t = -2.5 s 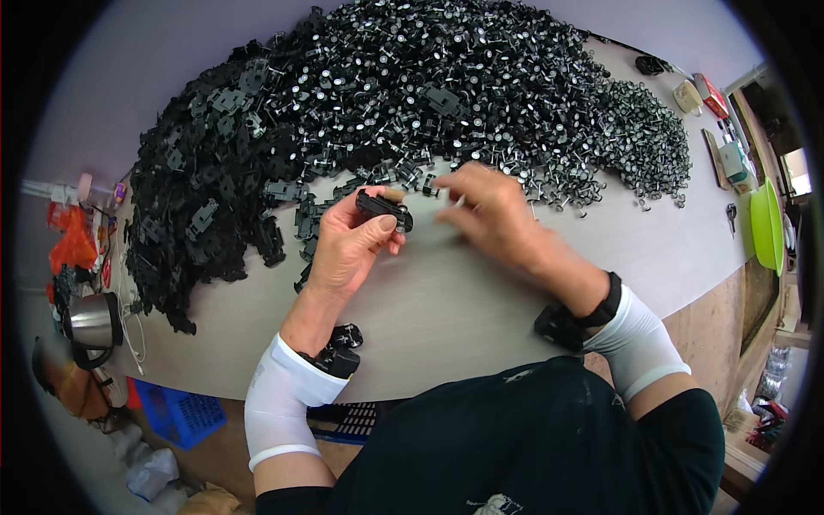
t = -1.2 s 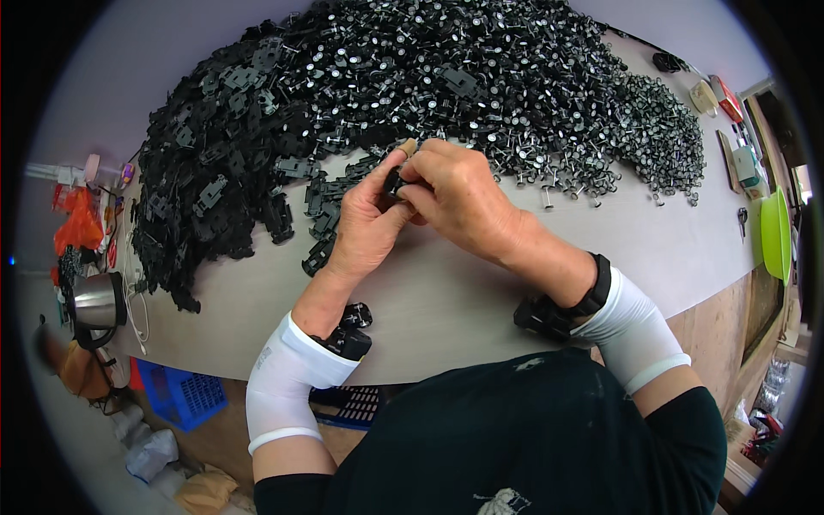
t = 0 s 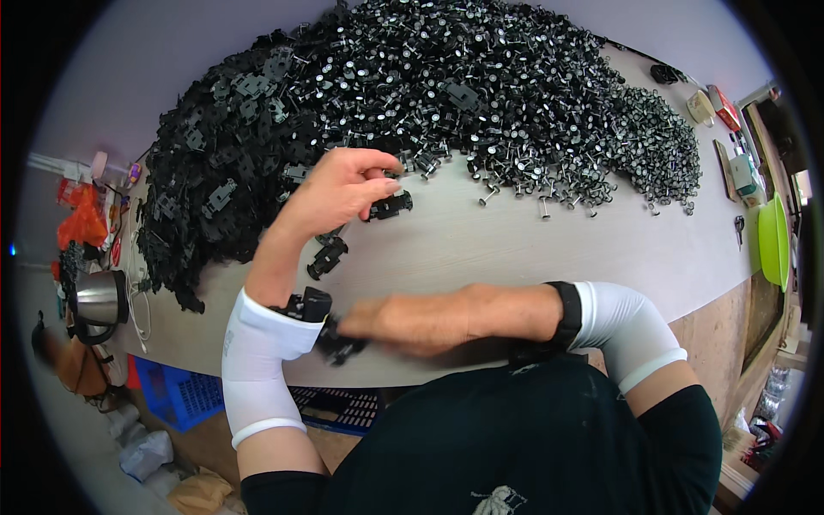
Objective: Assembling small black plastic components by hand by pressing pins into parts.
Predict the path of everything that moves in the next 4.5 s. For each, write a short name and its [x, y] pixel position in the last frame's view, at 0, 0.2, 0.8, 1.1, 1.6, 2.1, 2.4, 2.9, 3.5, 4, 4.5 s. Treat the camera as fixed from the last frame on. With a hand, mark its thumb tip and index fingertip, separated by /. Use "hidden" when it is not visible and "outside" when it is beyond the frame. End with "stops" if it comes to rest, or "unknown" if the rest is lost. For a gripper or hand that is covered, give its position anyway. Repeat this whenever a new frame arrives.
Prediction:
black toy car chassis: [340, 342] [327, 383] stops
black toy car chassis: [389, 205] [389, 205] [416, 195] [426, 217] [426, 212] [401, 196] [405, 197] [403, 201] [407, 187] [414, 204] [376, 165]
black toy car chassis with wheels: [327, 337] [313, 392] stops
left hand: [390, 187]/[396, 171] [380, 201]/[375, 187] [408, 210]/[418, 188] [413, 222]/[425, 194] [408, 208]/[418, 181] [386, 186]/[396, 181] [380, 190]/[389, 187] [393, 191]/[401, 188] [408, 198]/[411, 187] [406, 202]/[417, 200] [379, 166]/[387, 149]
right hand: [392, 343]/[355, 332] [410, 334]/[380, 327] [488, 209]/[501, 200] [481, 236]/[483, 215] [483, 222]/[483, 197] [462, 214]/[461, 206] [445, 224]/[443, 211] [415, 217]/[412, 199] [443, 202]/[421, 159] [439, 213]/[408, 179] [420, 166]/[421, 141]

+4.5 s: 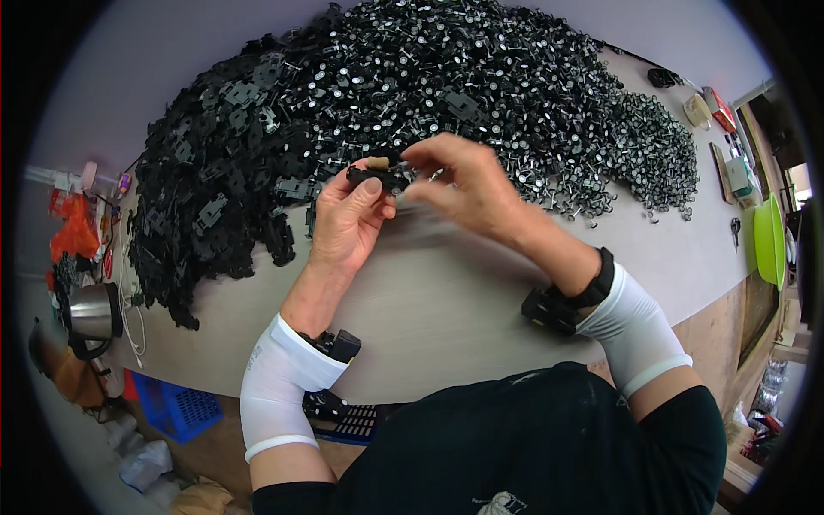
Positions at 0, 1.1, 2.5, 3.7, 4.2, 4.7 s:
black toy car chassis: [377, 179] [388, 187] [393, 192] [304, 387] hidden hidden
black toy car chassis: hidden hidden hidden [324, 277] [338, 269] [353, 207]
black toy car chassis: hidden hidden hidden [413, 280] [454, 314] [498, 351]
wheel axle with small gearbox: hidden [419, 230] [403, 192] hidden hidden hidden
left hand: [379, 180]/[387, 161] [385, 183]/[394, 168] [418, 214]/[403, 149] [309, 219]/[298, 222] [324, 279]/[319, 265] [355, 224]/[355, 220]
right hand: [422, 179]/[423, 153] [470, 233]/[473, 226] [415, 207]/[419, 194] [428, 299]/[415, 266] [443, 245]/[427, 230] [431, 188]/[419, 178]

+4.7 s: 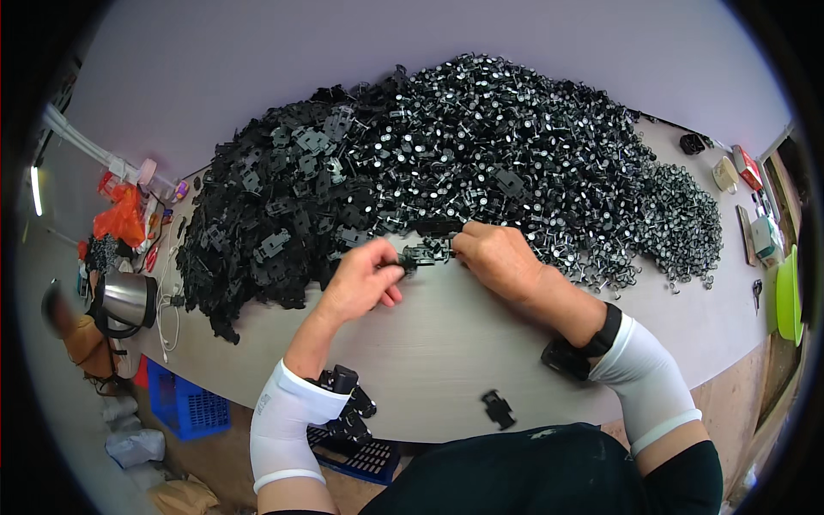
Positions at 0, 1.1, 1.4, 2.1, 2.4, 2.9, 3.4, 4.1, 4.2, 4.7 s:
black toy car chassis: [400, 264] [421, 266] [402, 258] [429, 270] [428, 270] [435, 279] [437, 276] [422, 261] [429, 262] [416, 259]
left hand: [400, 279]/[400, 276] [431, 278]/[439, 245] [403, 253]/[417, 246] [430, 277]/[438, 268] [431, 277]/[438, 268] [436, 285]/[442, 285] [434, 279]/[445, 277] [417, 265]/[419, 238] [426, 270]/[423, 234] [407, 250]/[416, 235]
right hand: [470, 255]/[460, 244] [436, 276]/[437, 297] [500, 295]/[502, 288] [501, 278]/[500, 276] [502, 284]/[493, 261] [462, 285]/[453, 263] [466, 286]/[454, 262] [432, 280]/[439, 261] [439, 277]/[440, 253] [462, 250]/[468, 245]

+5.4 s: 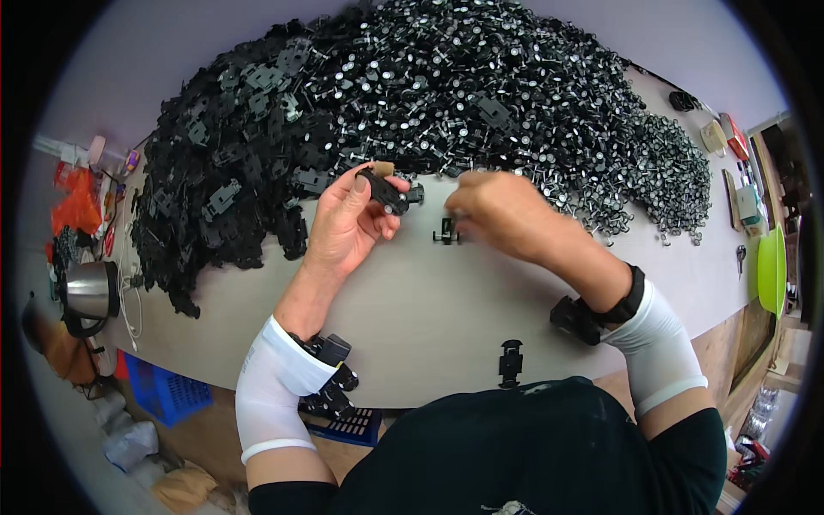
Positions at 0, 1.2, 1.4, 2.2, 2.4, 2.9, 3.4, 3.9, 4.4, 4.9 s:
black toy car chassis: [384, 192] [387, 200] [392, 200] [399, 207] [389, 192] [398, 209] [397, 293] [363, 385] hidden hidden
black toy car chassis: [511, 363] [511, 363] [511, 363] [511, 363] [511, 363] [511, 363] [479, 344] [485, 309] [485, 309] [470, 273]
wheel axle with small gearbox: [445, 233] [430, 233] [411, 211] hidden hidden hidden hidden hidden hidden hidden
left hand: [359, 175]/[385, 168] [372, 187]/[384, 159] [377, 194]/[384, 156] [410, 223]/[402, 165] [410, 216]/[399, 157] [399, 198]/[409, 189] [397, 297]/[420, 270] [401, 212]/[420, 172] [438, 240]/[453, 208] [465, 263]/[466, 241]
right hand: [463, 225]/[462, 216] [446, 241]/[438, 232] [427, 217]/[417, 210] [421, 213]/[423, 203] [407, 209]/[420, 195] [455, 207]/[457, 193] [507, 341]/[498, 326] [416, 345]/[387, 320] [480, 306]/[458, 288] [486, 266]/[486, 255]

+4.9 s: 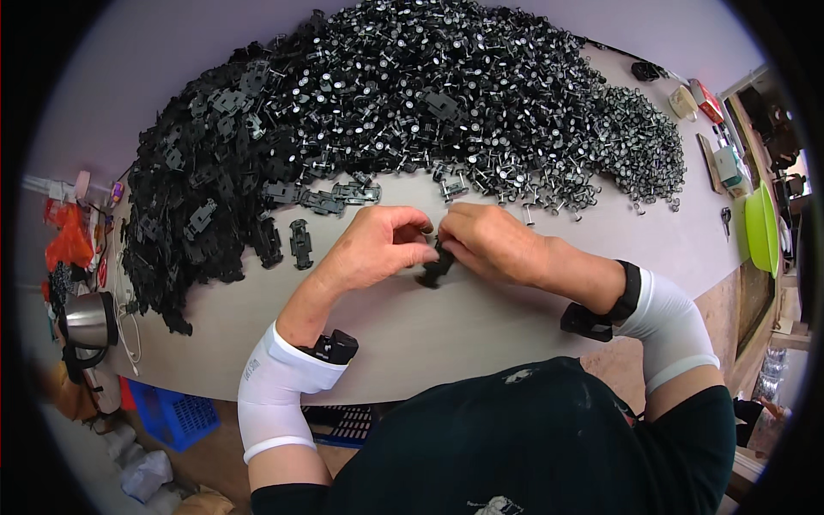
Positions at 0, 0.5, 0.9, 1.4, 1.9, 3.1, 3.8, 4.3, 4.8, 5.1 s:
black toy car chassis: [436, 264] [443, 259] [438, 245] [385, 196] [389, 198] [384, 199] [371, 185] [388, 199] [382, 191] [379, 207]
wheel axle with small gearbox: hidden hidden hidden hidden hidden hidden [436, 242] [409, 200] hidden hidden
left hand: [428, 254]/[429, 233] [408, 231]/[409, 221] [411, 217]/[412, 211] [392, 205]/[395, 172] [393, 205]/[396, 179] [367, 190]/[389, 184] [357, 182]/[374, 166] [399, 213]/[397, 170] [398, 206]/[398, 172] [383, 193]/[386, 195]
right hand: [451, 255]/[450, 244] [451, 277]/[458, 240] [436, 252]/[451, 226] [425, 192]/[424, 187] [459, 188]/[454, 182] [416, 199]/[413, 186] [440, 229]/[438, 216] [423, 197]/[426, 187] [406, 201]/[406, 189] [463, 190]/[456, 172]

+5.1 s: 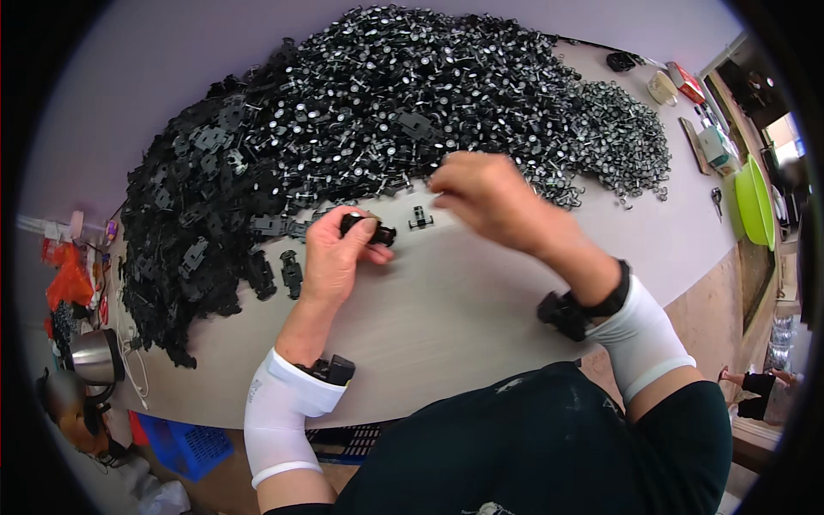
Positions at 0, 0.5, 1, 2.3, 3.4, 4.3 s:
black toy car chassis: [368, 230] [373, 224] [368, 230] [367, 235] [357, 381] [357, 381]
black toy car chassis: [291, 274] [291, 274] [291, 274] [291, 274] [311, 270] [360, 241]
left hand: [372, 216]/[375, 218] [369, 213]/[370, 217] [371, 215]/[366, 225] [365, 238]/[365, 209] [305, 266]/[292, 248] [378, 253]/[375, 216]
right hand: [449, 206]/[441, 190] [488, 248]/[486, 233] [472, 269]/[463, 248] [408, 226]/[399, 197] [411, 256]/[392, 243] [385, 234]/[393, 257]

